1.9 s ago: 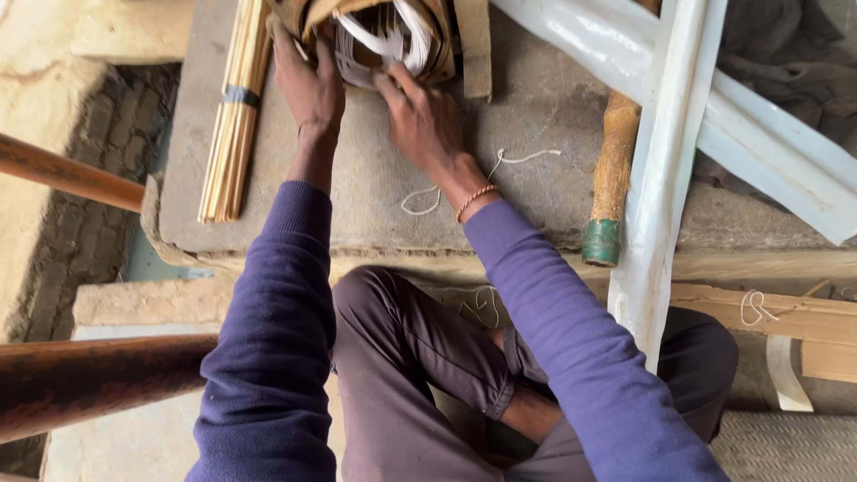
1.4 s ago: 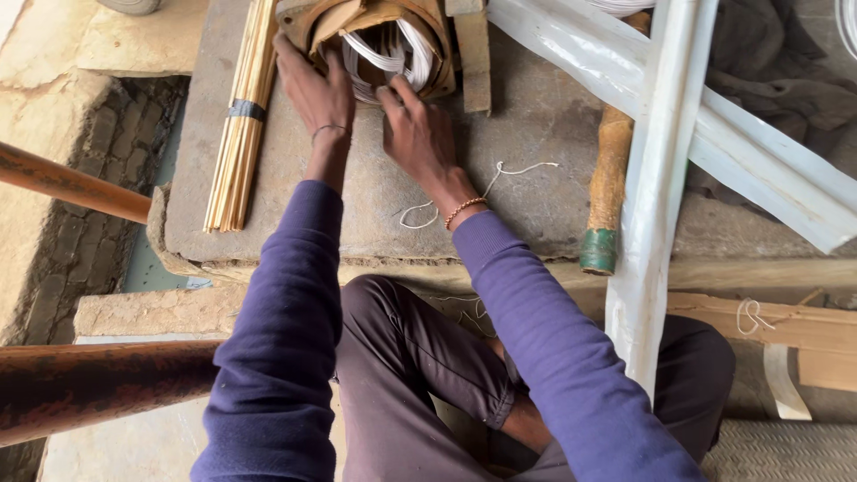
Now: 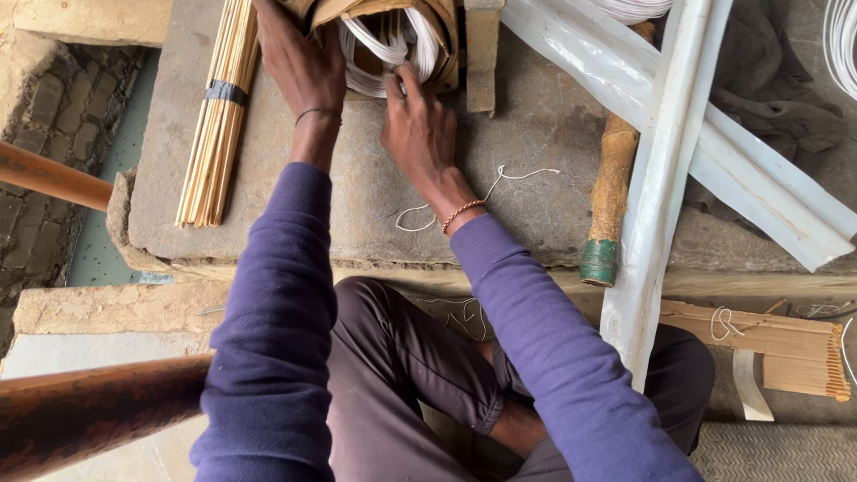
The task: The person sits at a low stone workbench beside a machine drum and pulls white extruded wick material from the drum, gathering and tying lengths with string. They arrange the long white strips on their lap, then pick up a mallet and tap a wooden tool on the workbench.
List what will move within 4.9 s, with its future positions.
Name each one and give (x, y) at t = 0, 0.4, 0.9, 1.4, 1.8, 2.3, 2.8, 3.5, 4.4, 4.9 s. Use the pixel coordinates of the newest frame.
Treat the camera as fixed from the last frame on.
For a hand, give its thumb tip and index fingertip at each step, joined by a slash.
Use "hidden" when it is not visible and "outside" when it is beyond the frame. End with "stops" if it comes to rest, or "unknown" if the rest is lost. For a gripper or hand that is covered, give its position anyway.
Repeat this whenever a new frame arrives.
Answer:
white wire coil: (390, 56) (391, 59) (392, 51) (391, 57) (382, 52) (391, 47) (387, 36) (380, 47) (391, 43) (392, 51)
left hand: (326, 2)/outside (360, 54)/(324, 45) (382, 54)/(375, 64) (370, 68)/(359, 67) (360, 84)/(331, 67) (352, 68)/(369, 58) (356, 42)/(345, 46) (313, 49)/(270, 22) (318, 26)/(276, 1) unknown
right hand: (392, 101)/(392, 70) (410, 95)/(399, 91) (415, 89)/(406, 96) (416, 91)/(406, 97) (382, 91)/(374, 66) (371, 81)/(375, 73) (379, 62)/(388, 64) (398, 106)/(387, 51) (391, 120)/(371, 48) (389, 125)/(381, 60)

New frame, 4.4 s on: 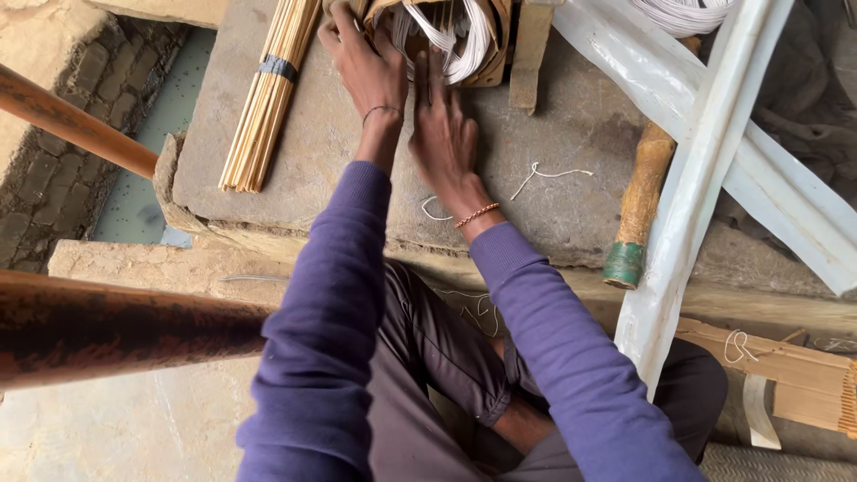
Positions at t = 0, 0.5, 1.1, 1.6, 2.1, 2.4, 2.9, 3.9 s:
right hand: (431, 117)/(423, 46) (429, 121)/(431, 58) (428, 126)/(439, 64) (451, 89)/(440, 72) (457, 85)/(451, 88) (457, 86)/(450, 89) (434, 92)/(417, 45) (412, 68)/(418, 29)

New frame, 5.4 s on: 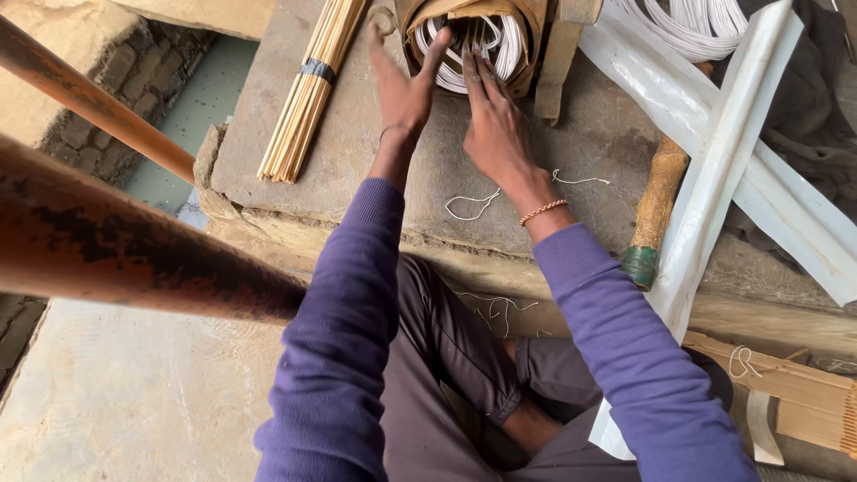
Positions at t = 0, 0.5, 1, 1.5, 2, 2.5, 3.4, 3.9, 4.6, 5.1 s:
long white plastic strip: (703, 208) (703, 208) (703, 208) (703, 208) (703, 208) (703, 208) (703, 208) (703, 208) (688, 228) (630, 301)
white wire coil: (467, 56) (480, 53) (476, 63) (467, 60) (474, 58) (481, 52) (472, 54) (484, 62) (464, 64) (464, 64)
left hand: (439, 31)/(362, 15) (417, 36)/(398, 19) (446, 49)/(436, 44) (444, 60)/(434, 71) (431, 62)/(447, 51) (437, 58)/(429, 58) (446, 31)/(379, 12) (435, 54)/(404, 37) (464, 280)/(458, 257) (472, 284)/(477, 268)
right hand: (485, 120)/(473, 54) (461, 109)/(452, 95) (488, 144)/(472, 113) (501, 129)/(485, 111) (455, 77)/(460, 50) (462, 67)/(464, 57) (477, 128)/(472, 59) (459, 104)/(457, 92) (708, 163)/(760, 117) (573, 208)/(591, 165)

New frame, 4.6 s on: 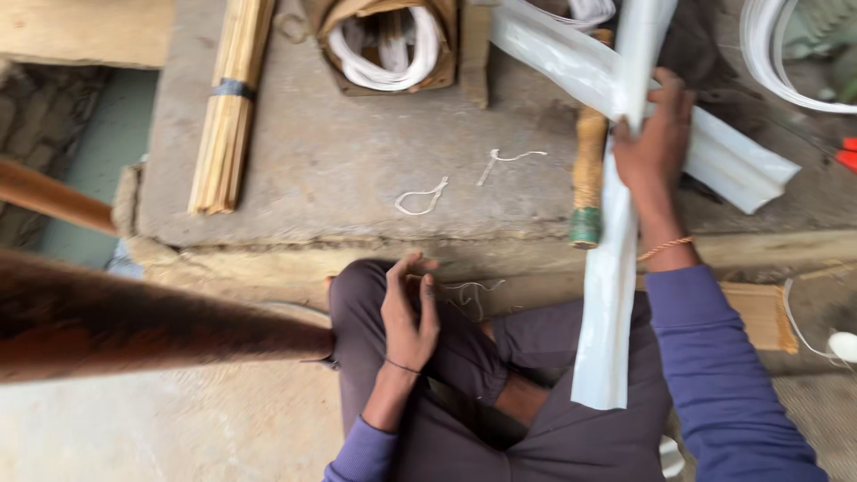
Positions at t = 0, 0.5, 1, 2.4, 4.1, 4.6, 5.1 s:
long white plastic strip: (620, 181) (580, 259) (507, 267) (436, 218) (379, 157) stops
long white plastic strip: (696, 137) (696, 137) (696, 137) (696, 137) (619, 103) (592, 170) (489, 337)
left hand: (428, 273)/(417, 251) (436, 274)/(438, 258) (447, 274)/(444, 252) (463, 299)/(461, 276) (453, 285)/(461, 269) (455, 276)/(462, 257) (476, 286)/(466, 289)
right hand: (625, 118)/(659, 69) (515, 182)/(523, 137) (445, 136)/(432, 78) (422, 74)/(415, 49) (576, 91)/(607, 54) (600, 172)/(598, 175) (532, 272)/(515, 236)

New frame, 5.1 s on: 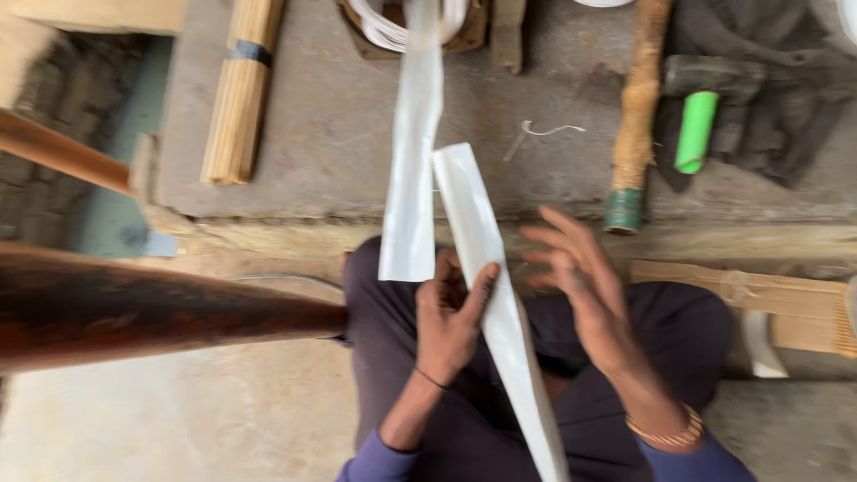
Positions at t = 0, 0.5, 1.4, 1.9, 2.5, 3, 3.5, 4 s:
long white plastic strip: (509, 328) (498, 292) hidden hidden (368, 156) (377, 106) (378, 82) (382, 68)
left hand: (498, 271)/(487, 273) (467, 252)/(469, 246) (422, 305)/(424, 297) (430, 300)/(434, 289) (437, 294)/(437, 282) stops
right hand: (561, 259)/(544, 218) (450, 172)/(457, 111) unknown

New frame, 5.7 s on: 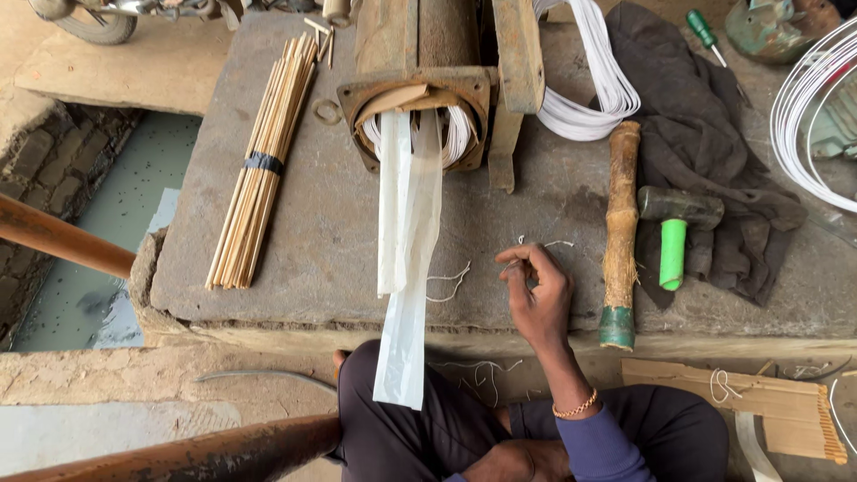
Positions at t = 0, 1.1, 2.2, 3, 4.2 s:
right hand: (517, 265)/(504, 258) (512, 260)/(501, 258) (508, 262)/(496, 259) (509, 261)/(498, 258) (524, 255)/(514, 232)

